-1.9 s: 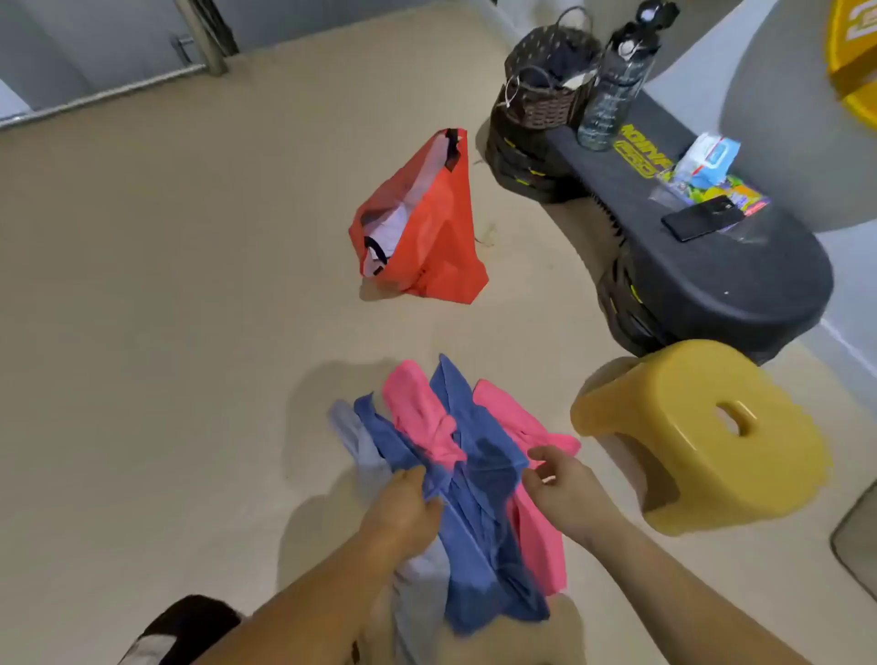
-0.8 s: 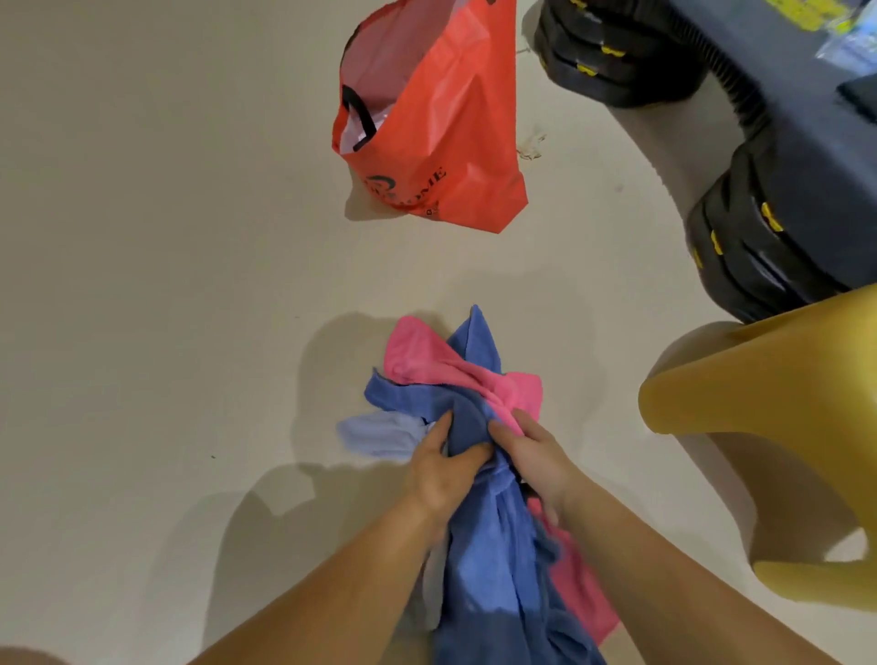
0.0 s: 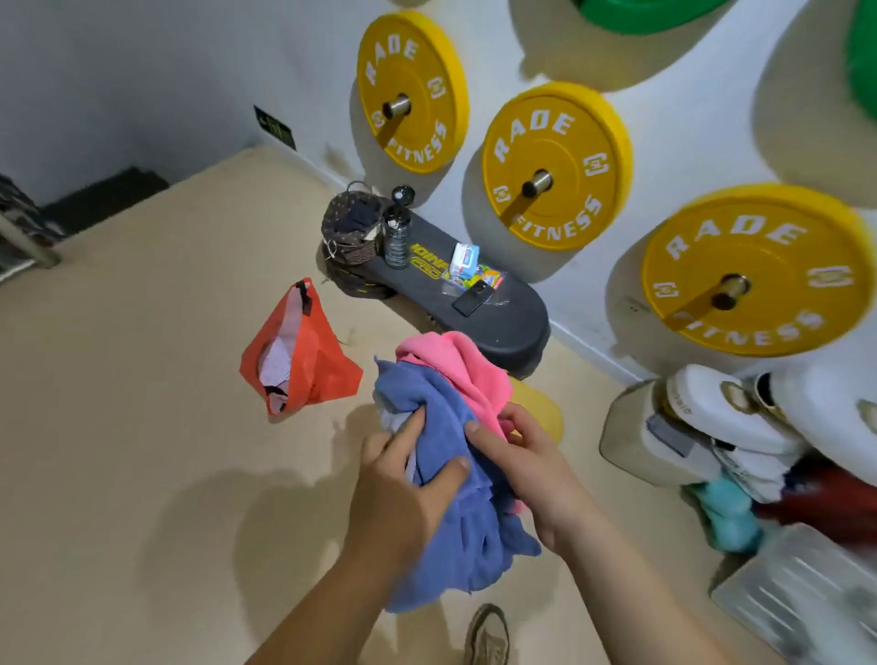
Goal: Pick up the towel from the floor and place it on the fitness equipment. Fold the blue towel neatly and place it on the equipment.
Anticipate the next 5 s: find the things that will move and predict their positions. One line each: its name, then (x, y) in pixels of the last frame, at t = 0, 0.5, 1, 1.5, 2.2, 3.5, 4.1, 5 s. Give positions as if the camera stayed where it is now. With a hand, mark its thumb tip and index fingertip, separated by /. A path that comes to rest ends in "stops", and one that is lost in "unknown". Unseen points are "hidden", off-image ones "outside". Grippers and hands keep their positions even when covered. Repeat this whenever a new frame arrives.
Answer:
bundle of blue, pink and grey towels: (452, 466) outside hidden hidden hidden outside outside outside

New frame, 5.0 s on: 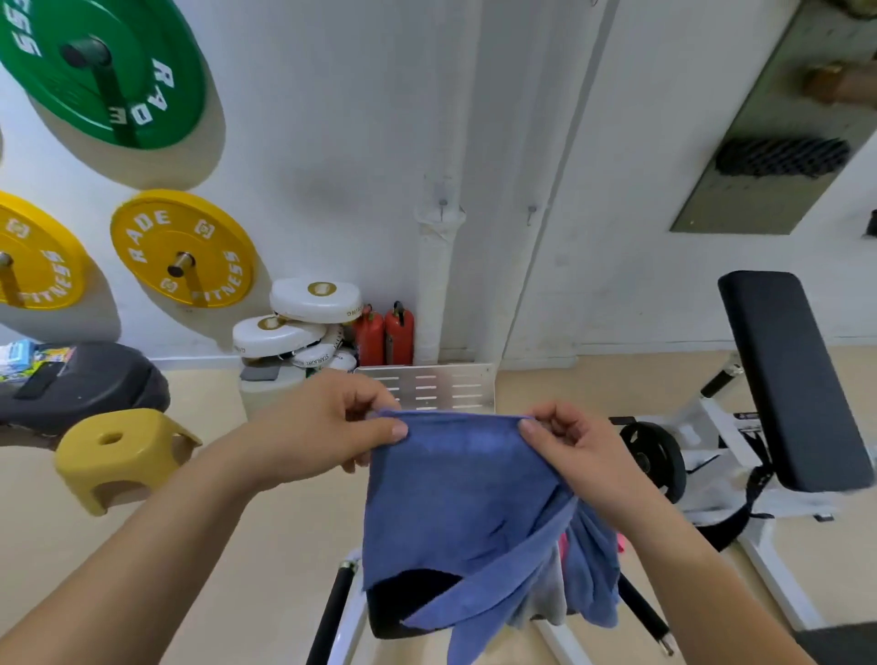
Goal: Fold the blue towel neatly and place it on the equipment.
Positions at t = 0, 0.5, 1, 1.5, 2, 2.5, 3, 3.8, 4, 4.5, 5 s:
blue towel: (459, 507) (522, 484) (442, 462) (531, 522) (468, 472) (552, 545) (671, 578) (703, 600) (730, 586) (668, 569) (621, 500)
left hand: (402, 427)/(396, 439) (503, 404)/(507, 398) (412, 337)/(407, 298) (496, 434)/(512, 427) (397, 406)/(412, 400) (453, 460)/(468, 463) (657, 509)/(680, 528) (666, 522)/(696, 528) (712, 509)/(748, 525) (606, 454)/(640, 457) (483, 467)/(507, 460)
right hand: (520, 426)/(518, 427) (516, 384)/(511, 388) (539, 477)/(528, 487) (512, 415)/(495, 413) (572, 483)/(561, 477) (627, 468)/(617, 475) (675, 520)/(671, 503) (709, 544)/(703, 521) (734, 566)/(715, 512) (709, 549)/(732, 557) (710, 446)/(696, 461)

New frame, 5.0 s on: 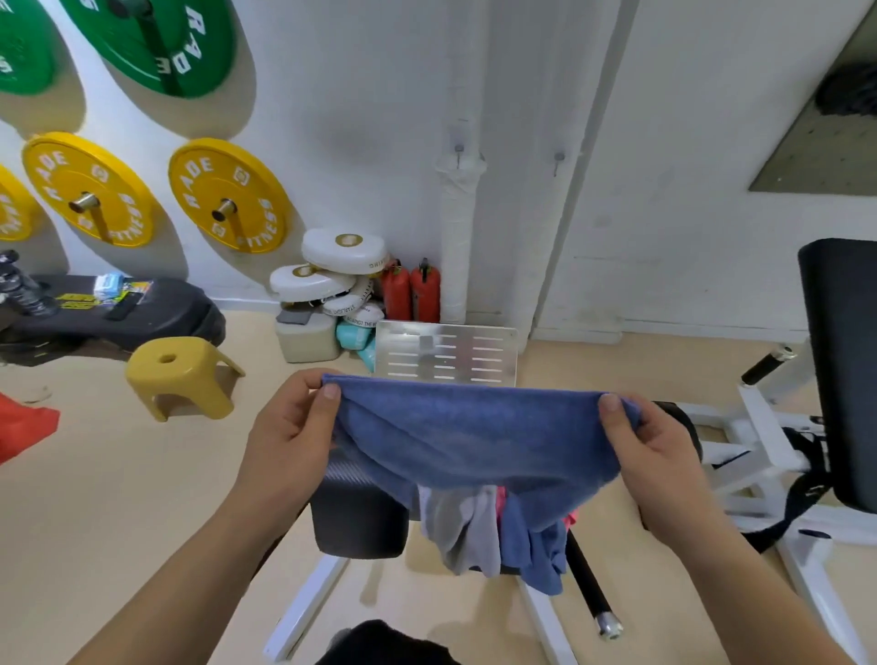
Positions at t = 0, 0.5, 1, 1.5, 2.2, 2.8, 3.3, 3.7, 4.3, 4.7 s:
blue towel: (473, 439) (386, 437) (360, 394) (357, 421) (372, 451) (364, 431) (368, 429) (380, 437) (362, 414) (336, 416)
left hand: (325, 383)/(349, 379) (278, 415)/(297, 423) (302, 360)/(305, 364) (284, 427)/(295, 420) (318, 449)/(326, 427) (315, 419)/(315, 425) (302, 403)/(303, 409) (375, 426)/(377, 437) (351, 409)/(348, 383) (329, 405)/(336, 409)
right hand: (604, 400)/(586, 416) (485, 400)/(476, 420) (437, 350)/(432, 358) (465, 424)/(445, 423) (432, 435)/(431, 426) (435, 429)/(437, 426) (449, 417)/(460, 435) (397, 428)/(397, 419) (397, 382)/(385, 395) (360, 413)/(361, 416)

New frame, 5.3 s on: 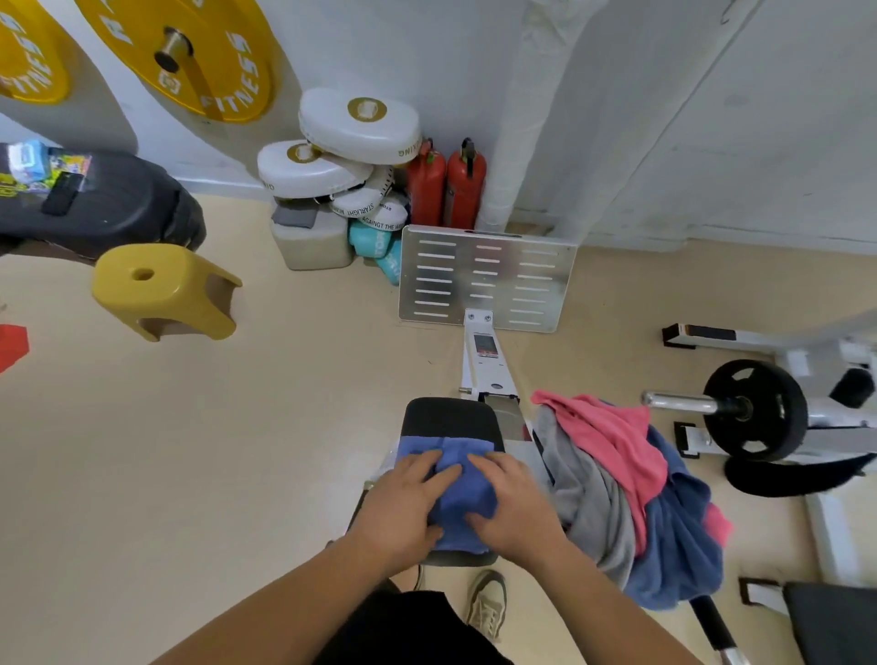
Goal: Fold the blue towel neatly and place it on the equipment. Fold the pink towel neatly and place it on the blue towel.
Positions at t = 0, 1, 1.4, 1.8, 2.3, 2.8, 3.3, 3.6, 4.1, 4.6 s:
blue towel: (449, 491) (442, 509) stops
pink towel: (617, 446) (633, 472) (667, 534) (634, 563) (667, 658) outside (632, 649) outside outside outside
left hand: (442, 516)/(459, 459) (613, 553)/(618, 510) (683, 563)/(702, 529) (667, 545)/(662, 571) outside/(805, 630) unknown
right hand: (471, 509)/(473, 451) (678, 487)/(689, 511) (734, 594)/(727, 616) (689, 542)/(668, 515) (755, 653)/(726, 590) outside outside outside unknown

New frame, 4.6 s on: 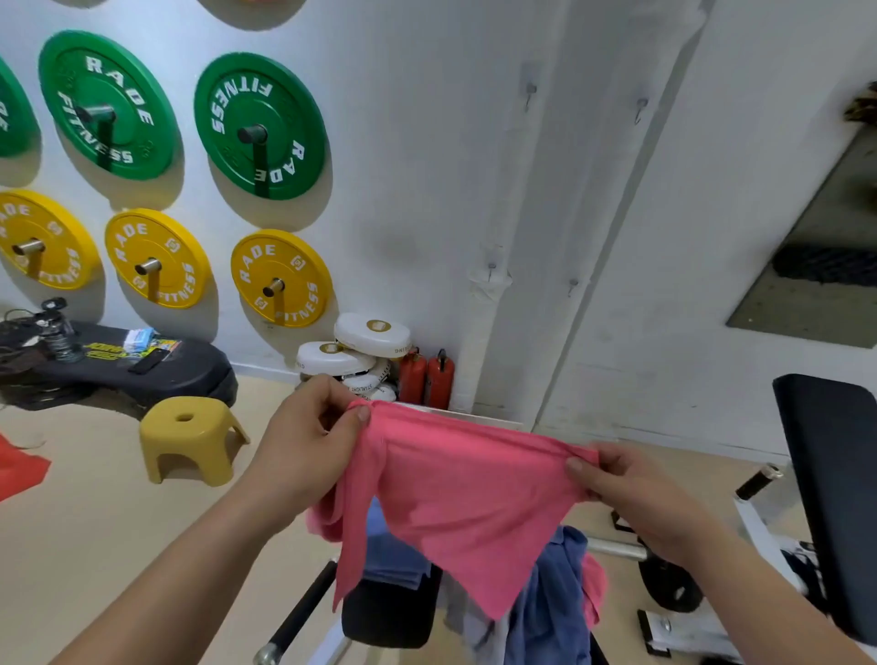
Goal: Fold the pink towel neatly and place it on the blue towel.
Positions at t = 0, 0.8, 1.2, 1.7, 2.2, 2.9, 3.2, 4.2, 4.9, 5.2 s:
pink towel: (466, 494) (487, 646) (480, 628) outside (456, 577) (534, 550) (521, 587) (512, 605) (594, 603) (644, 637)
left hand: (361, 407)/(359, 415) (468, 537)/(485, 537) (472, 549)/(491, 546) (472, 565)/(494, 550) (435, 459)/(451, 458) (405, 470)/(423, 458) (402, 486)/(418, 493) (496, 579)/(532, 565) (501, 643)/(491, 639) (533, 649)/(512, 609)
right hand: (561, 463)/(556, 476) (493, 535)/(493, 553) (487, 554)/(467, 568) (504, 601)/(454, 568) (541, 611)/(517, 586) (636, 514)/(628, 526) (625, 529)/(626, 554) (513, 588)/(513, 543) (668, 493)/(673, 528) (708, 523)/(712, 564)

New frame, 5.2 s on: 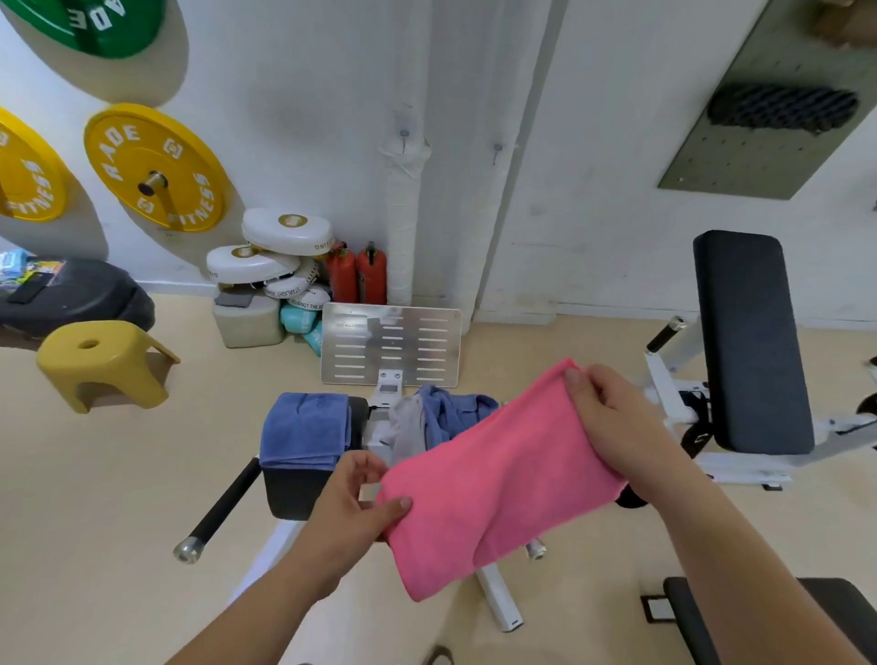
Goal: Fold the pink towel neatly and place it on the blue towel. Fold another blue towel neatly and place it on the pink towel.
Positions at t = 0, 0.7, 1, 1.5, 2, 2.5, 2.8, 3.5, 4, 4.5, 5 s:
pink towel: (496, 480) (477, 443) (430, 442) (320, 406) (325, 387) (300, 406) (301, 416) (298, 427) stops
blue towel: (455, 414) (455, 414) (455, 414) (455, 414) (455, 414) (455, 414) (455, 414) (455, 414) (468, 362) (491, 278) (530, 236)
left hand: (409, 504)/(391, 474) (378, 499)/(374, 497) (328, 476)/(342, 479) (263, 366)/(263, 373) (288, 367)/(286, 350) (271, 393)/(273, 402) (274, 403)/(277, 389) (414, 403)/(407, 413) (442, 400)/(440, 401) (427, 292)/(433, 305) (452, 259)/(460, 273)
right hand: (572, 368)/(573, 407) (523, 333)/(529, 360) (489, 349)/(489, 376) (358, 364)/(353, 381) (332, 351)/(334, 360) (324, 395)/(323, 390) (329, 397)/(338, 381) (445, 403)/(444, 404) (478, 430)/(478, 432) (496, 455)/(483, 440) (473, 270)/(486, 284)

